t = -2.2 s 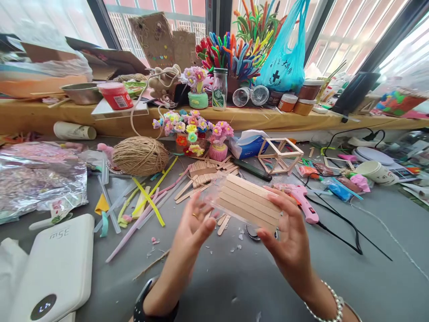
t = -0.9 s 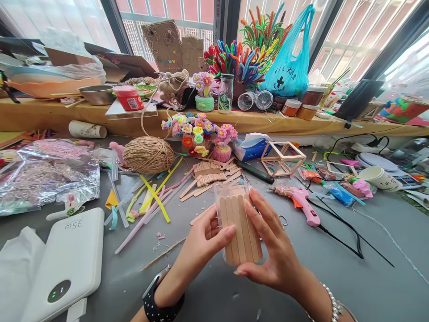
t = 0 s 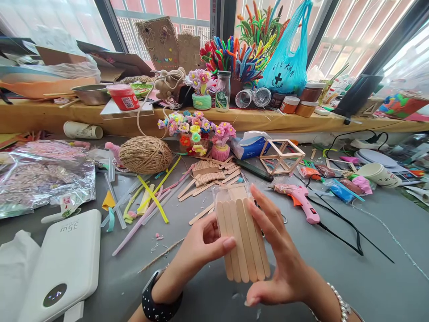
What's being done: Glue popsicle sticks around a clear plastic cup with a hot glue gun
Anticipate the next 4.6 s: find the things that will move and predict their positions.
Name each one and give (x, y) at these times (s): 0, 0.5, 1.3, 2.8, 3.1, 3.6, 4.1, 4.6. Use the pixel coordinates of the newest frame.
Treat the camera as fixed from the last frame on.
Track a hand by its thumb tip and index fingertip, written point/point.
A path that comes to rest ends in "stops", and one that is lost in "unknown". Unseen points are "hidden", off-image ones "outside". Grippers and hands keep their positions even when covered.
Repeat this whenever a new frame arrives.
clear plastic cup with popsicle sticks: (240, 234) (240, 232) (217, 200) (242, 226) (243, 225) (225, 201) (235, 223) (233, 214)
left hand: (237, 239)/(244, 215) (239, 237)/(242, 215) (215, 203)/(218, 187) (238, 225)/(240, 203) (237, 224)/(240, 204) (229, 227)/(211, 192) (223, 228)/(208, 207) (218, 225)/(220, 210)

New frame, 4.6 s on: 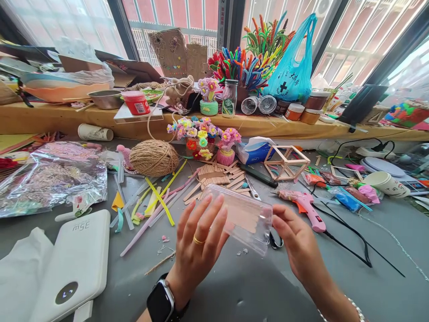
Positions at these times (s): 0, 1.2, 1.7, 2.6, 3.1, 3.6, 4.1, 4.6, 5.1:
clear plastic cup with popsicle sticks: (240, 219) (253, 228) (246, 203) (257, 213) (258, 215) (252, 208) (262, 220) (256, 219) (255, 220)
left hand: (225, 229)/(229, 214) (228, 246)/(223, 196) (233, 220)/(231, 207) (251, 249)/(228, 196) (250, 247)/(229, 195) (250, 248)/(233, 200) (259, 256)/(250, 214) (260, 256)/(251, 219) (263, 264)/(246, 224)
right hand: (272, 216)/(263, 212) (276, 211)/(270, 216) (298, 225)/(265, 194) (265, 236)/(261, 198) (264, 241)/(263, 200) (270, 239)/(266, 195) (268, 226)/(263, 198) (267, 222)/(255, 198) (267, 224)/(256, 198)

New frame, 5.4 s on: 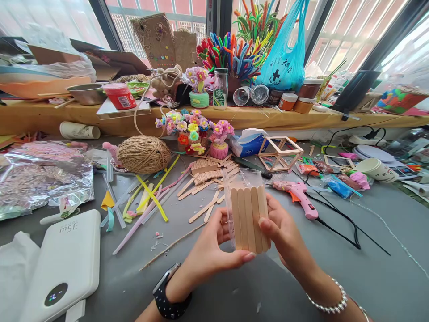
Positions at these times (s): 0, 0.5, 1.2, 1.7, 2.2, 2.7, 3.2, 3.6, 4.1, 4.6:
clear plastic cup with popsicle sticks: (247, 214) (240, 220) (245, 231) (235, 213) (239, 230) (237, 235) (237, 234) (227, 212) (234, 209) (233, 210)
left hand: (254, 257)/(241, 217) (238, 222)/(240, 204) (248, 241)/(244, 216) (233, 213)/(233, 200) (247, 232)/(239, 212) (248, 234)/(244, 216) (246, 233)/(244, 214) (223, 206)/(221, 198) (222, 210)/(227, 198) (222, 219)/(228, 202)
right hand: (260, 219)/(251, 191) (252, 217)/(246, 195) (253, 218)/(250, 194) (253, 211)/(255, 197) (252, 220)/(258, 234) (251, 220)/(261, 240) (249, 220)/(260, 239) (252, 220)/(251, 206) (253, 223)/(249, 193) (251, 224)/(244, 194)

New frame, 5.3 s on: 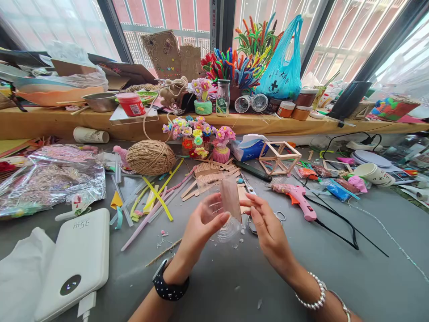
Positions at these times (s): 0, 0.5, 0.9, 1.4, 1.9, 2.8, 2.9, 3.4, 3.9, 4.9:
clear plastic cup with popsicle sticks: (224, 207) (189, 187) (184, 186) (182, 185) (181, 183) (167, 182) (174, 184) (206, 201) (215, 198) (219, 204)
wooden popsicle stick: hidden hidden hidden hidden (227, 183) (231, 182) (236, 183) (242, 190) (224, 203) (218, 210)
left hand: (228, 211)/(224, 196) (202, 192)/(183, 178) (191, 187)/(181, 179) (187, 186)/(179, 180) (188, 186)/(178, 180) (162, 190)/(166, 180) (163, 190)/(171, 179) (195, 191)/(205, 183) (204, 196)/(208, 183) (218, 209)/(211, 183)
right hand: (254, 209)/(244, 197) (251, 203)/(249, 202) (240, 192)/(236, 194) (228, 186)/(227, 180) (233, 185)/(228, 183) (234, 190)/(232, 192) (239, 191)/(238, 193) (242, 204)/(241, 205) (229, 221)/(234, 211) (224, 227)/(231, 193)

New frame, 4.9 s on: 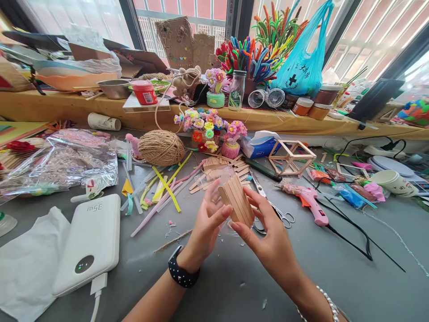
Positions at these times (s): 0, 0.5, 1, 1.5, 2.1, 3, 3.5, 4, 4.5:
clear plastic cup with popsicle sticks: (230, 199) (227, 200) (223, 202) (221, 201) (225, 205) (242, 231) (243, 224) (244, 225) (226, 199)
wooden popsicle stick: (229, 206) (223, 210) (219, 212) (220, 211) (224, 214) (236, 241) (239, 235) (244, 235) (231, 212)
left hand: (230, 204)/(221, 177) (223, 210)/(224, 180) (213, 197)/(229, 181) (215, 198)/(232, 186) (222, 203)/(231, 183) (238, 227)/(254, 205) (245, 225)/(254, 195) (245, 227)/(252, 194) (233, 211)/(231, 180)
right hand: (234, 223)/(243, 189) (232, 230)/(243, 191) (230, 251)/(238, 200) (233, 245)/(228, 214) (236, 244)/(229, 220) (227, 284)/(241, 205) (229, 275)/(237, 205) (240, 257)/(240, 202) (244, 225)/(243, 194)

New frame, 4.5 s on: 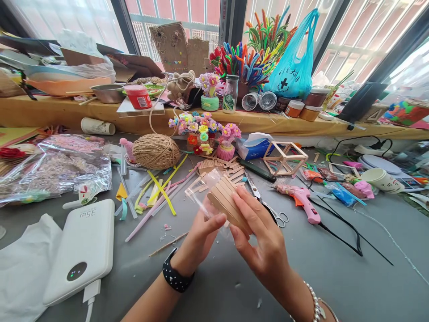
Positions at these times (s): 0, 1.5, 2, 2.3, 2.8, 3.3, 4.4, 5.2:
clear plastic cup with popsicle sticks: (220, 200) (217, 203) (217, 201) (214, 200) (213, 201) (217, 212) (221, 204) (223, 202)
wooden popsicle stick: (225, 213) (224, 218) (217, 212) (213, 209) (211, 213) (212, 228) (221, 215) (219, 219)
left hand: (226, 213)/(224, 182) (227, 220)/(211, 181) (214, 209)/(217, 184) (208, 203)/(217, 183) (208, 210)/(221, 185) (208, 225)/(231, 198) (226, 219)/(221, 184) (221, 220)/(215, 179)
right hand: (237, 226)/(235, 196) (237, 230)/(245, 202) (240, 222)/(240, 189) (231, 239)/(240, 199) (231, 243)/(234, 208) (227, 273)/(239, 204) (230, 232)/(235, 191) (231, 227)/(241, 192)

